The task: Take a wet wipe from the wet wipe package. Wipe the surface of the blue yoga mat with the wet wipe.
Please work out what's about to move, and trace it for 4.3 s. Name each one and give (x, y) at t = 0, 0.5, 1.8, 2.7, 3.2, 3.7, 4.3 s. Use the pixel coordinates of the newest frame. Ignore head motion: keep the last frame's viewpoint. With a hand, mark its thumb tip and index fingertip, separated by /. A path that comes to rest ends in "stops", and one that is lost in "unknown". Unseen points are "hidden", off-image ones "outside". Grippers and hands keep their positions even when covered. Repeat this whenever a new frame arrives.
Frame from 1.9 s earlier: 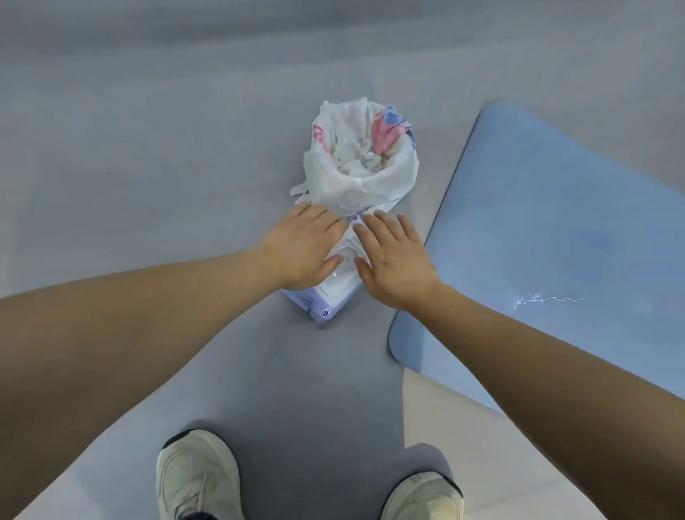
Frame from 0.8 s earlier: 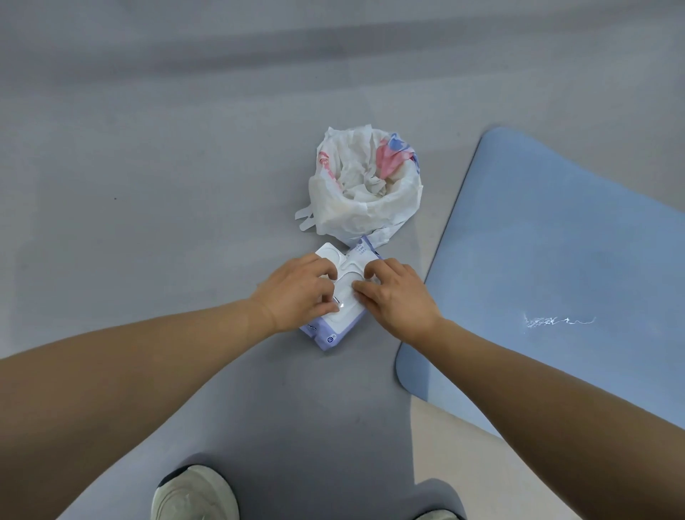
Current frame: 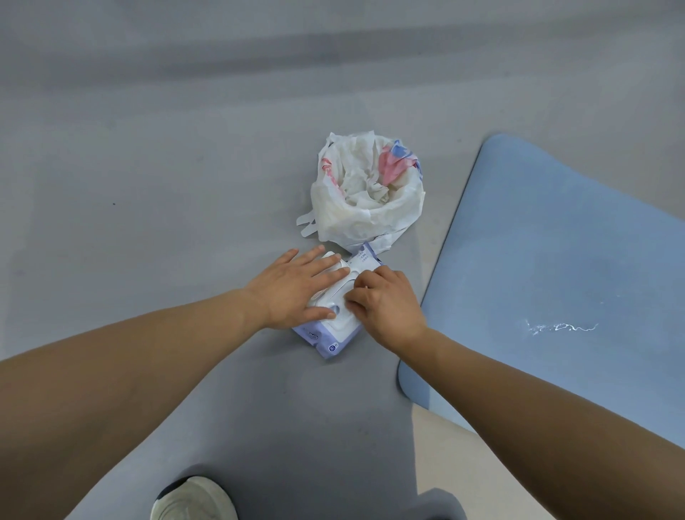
white wet wipe: hidden hidden (343, 271) (595, 123) outside outside (624, 189)
left hand: (336, 309)/(347, 263) (337, 311)/(345, 265) (342, 310)/(335, 272) (619, 58)/(587, 94) outside outside (613, 135)/(633, 107)
right hand: (351, 304)/(351, 303) (364, 305)/(356, 303) (366, 268)/(364, 261) (614, 120)/(639, 138) outside outside outside

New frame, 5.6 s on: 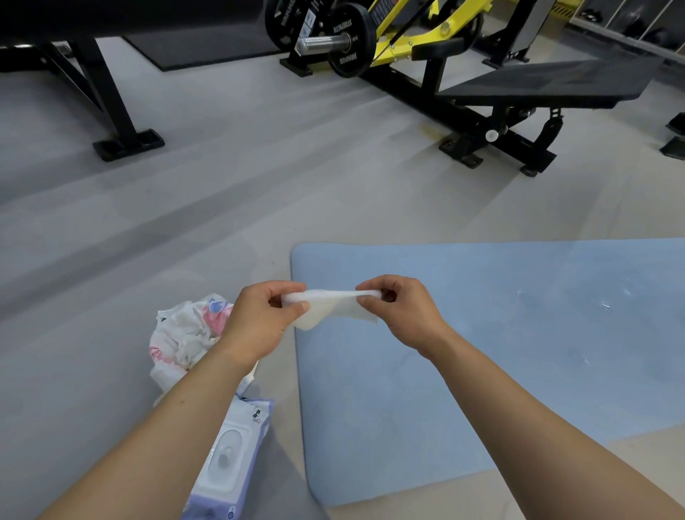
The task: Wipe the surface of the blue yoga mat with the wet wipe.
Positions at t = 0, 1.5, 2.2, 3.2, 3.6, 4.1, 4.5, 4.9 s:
white wet wipe: (332, 305) (331, 289) (354, 327) (388, 245) (372, 241) (357, 273) (357, 271) (332, 246)
left hand: (304, 303)/(305, 287) (337, 297)/(338, 280) (344, 317)/(347, 313) (375, 247)/(369, 240) (342, 248)/(318, 225) (353, 292)/(321, 252) (337, 300)/(316, 254) (334, 303)/(314, 254)
right hand: (363, 295)/(359, 289) (344, 279)/(327, 288) (363, 319)/(355, 315) (388, 249)/(383, 248) (375, 243)/(372, 242) (368, 281)/(367, 277) (363, 278)/(364, 276) (342, 255)/(338, 252)

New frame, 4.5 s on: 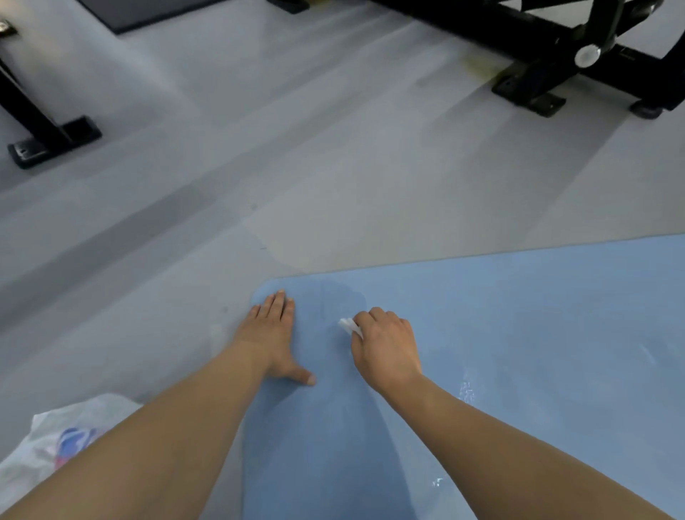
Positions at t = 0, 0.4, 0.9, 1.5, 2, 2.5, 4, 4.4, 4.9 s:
white wet wipe: (350, 326) (315, 277) (296, 286) (318, 280) (397, 268) (425, 283) (419, 305) (330, 344) (366, 348)
left hand: (318, 378)/(289, 292) (314, 380)/(287, 291) (309, 372)/(281, 288) (308, 371)/(277, 286) (305, 375)/(276, 289) (305, 375)/(276, 290) (307, 369)/(293, 300) (307, 379)/(303, 327) (316, 428)/(298, 338)
right hand: (361, 338)/(362, 336) (331, 291)/(324, 286) (300, 305)/(294, 302) (322, 297)/(312, 288) (398, 284)/(392, 277) (447, 295)/(438, 285) (430, 318)/(425, 312) (341, 352)/(338, 342) (375, 359)/(373, 352)

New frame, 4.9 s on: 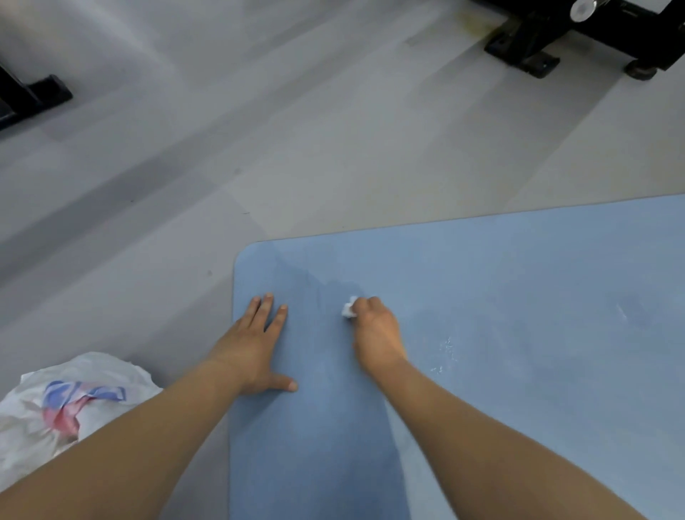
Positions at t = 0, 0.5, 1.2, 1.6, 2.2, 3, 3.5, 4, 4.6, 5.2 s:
white wet wipe: (350, 308) (424, 303) (374, 328) (331, 353) (424, 320) (421, 328) (420, 324) (313, 405) (310, 410) (447, 384)
left hand: (301, 381)/(283, 298) (304, 396)/(289, 313) (305, 399)/(287, 331) (302, 422)/(287, 338) (298, 432)/(308, 350) (293, 430)/(300, 356) (293, 436)/(300, 368) (282, 454)/(296, 369) stops
right hand: (359, 318)/(357, 311) (436, 314)/(435, 306) (384, 336)/(384, 333) (339, 366)/(335, 362) (437, 345)/(433, 335) (446, 356)/(437, 341) (436, 335)/(430, 323) (321, 428)/(314, 412) (328, 431)/(320, 402) (467, 398)/(461, 389)

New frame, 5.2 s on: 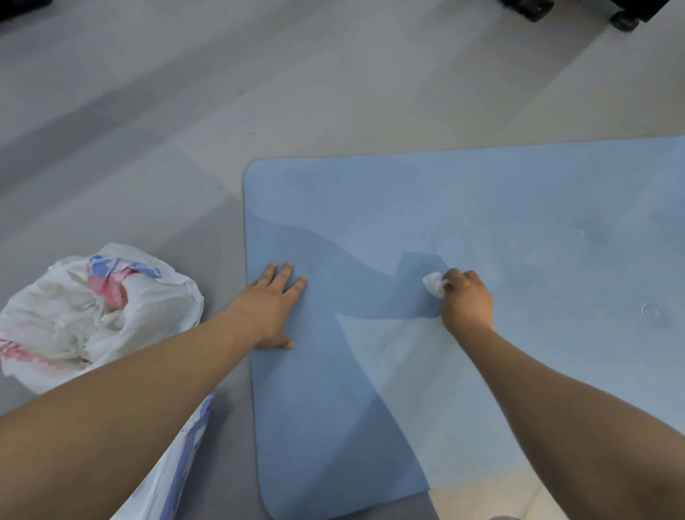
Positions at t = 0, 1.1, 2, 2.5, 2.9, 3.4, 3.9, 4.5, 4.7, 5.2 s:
white wet wipe: (435, 284) (348, 325) (326, 345) (453, 320) (332, 363) (402, 354) (445, 370) (350, 414) (454, 393) (333, 436)
left hand: (294, 339)/(304, 270) (292, 339)/(317, 291) (313, 382)/(317, 295) (309, 389)/(330, 308) (294, 394)/(330, 311) (296, 395)/(338, 322) (298, 420)/(343, 338) (304, 413)/(349, 344) (303, 414)/(354, 349) (315, 422)/(360, 364)
right hand: (452, 293)/(447, 288) (353, 336)/(352, 338) (318, 376)/(315, 370) (466, 339)/(465, 332) (336, 385)/(328, 384) (398, 379)/(395, 367) (456, 395)/(451, 382) (357, 432)/(351, 417) (467, 421)/(461, 409) (333, 469)/(329, 456)

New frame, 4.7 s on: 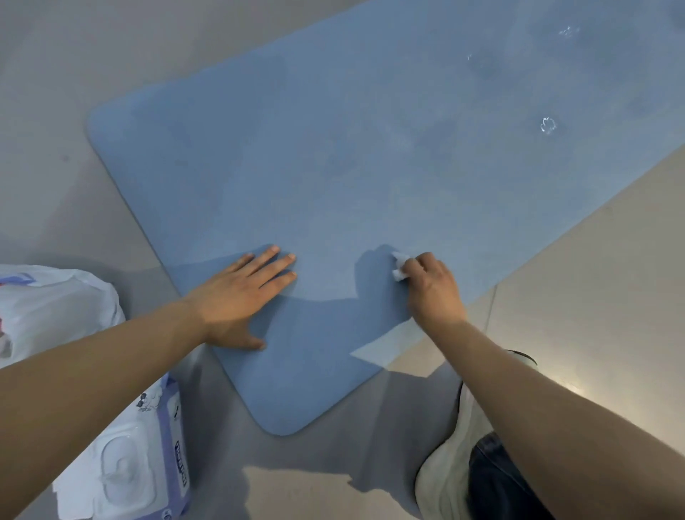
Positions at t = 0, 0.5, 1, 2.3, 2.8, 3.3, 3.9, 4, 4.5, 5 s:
white wet wipe: (400, 266) (305, 348) (378, 307) (362, 284) (271, 413) (285, 384) (264, 420) (235, 381) (237, 366) (231, 362)
left hand: (269, 344)/(294, 267) (282, 345)/(305, 278) (282, 346)/(305, 279) (271, 337)/(279, 264) (237, 324)/(218, 246) (235, 325)/(209, 255) (225, 329)/(187, 262) (215, 324)/(189, 261) (209, 316)/(173, 255) (208, 313)/(164, 249)
right hand: (418, 284)/(410, 276) (316, 373)/(309, 365) (384, 333)/(376, 320) (377, 291)/(369, 285) (294, 435)/(287, 440) (303, 375)/(298, 375) (262, 401)/(272, 402) (232, 365)/(247, 364) (255, 363)/(251, 368) (242, 347)/(241, 356)

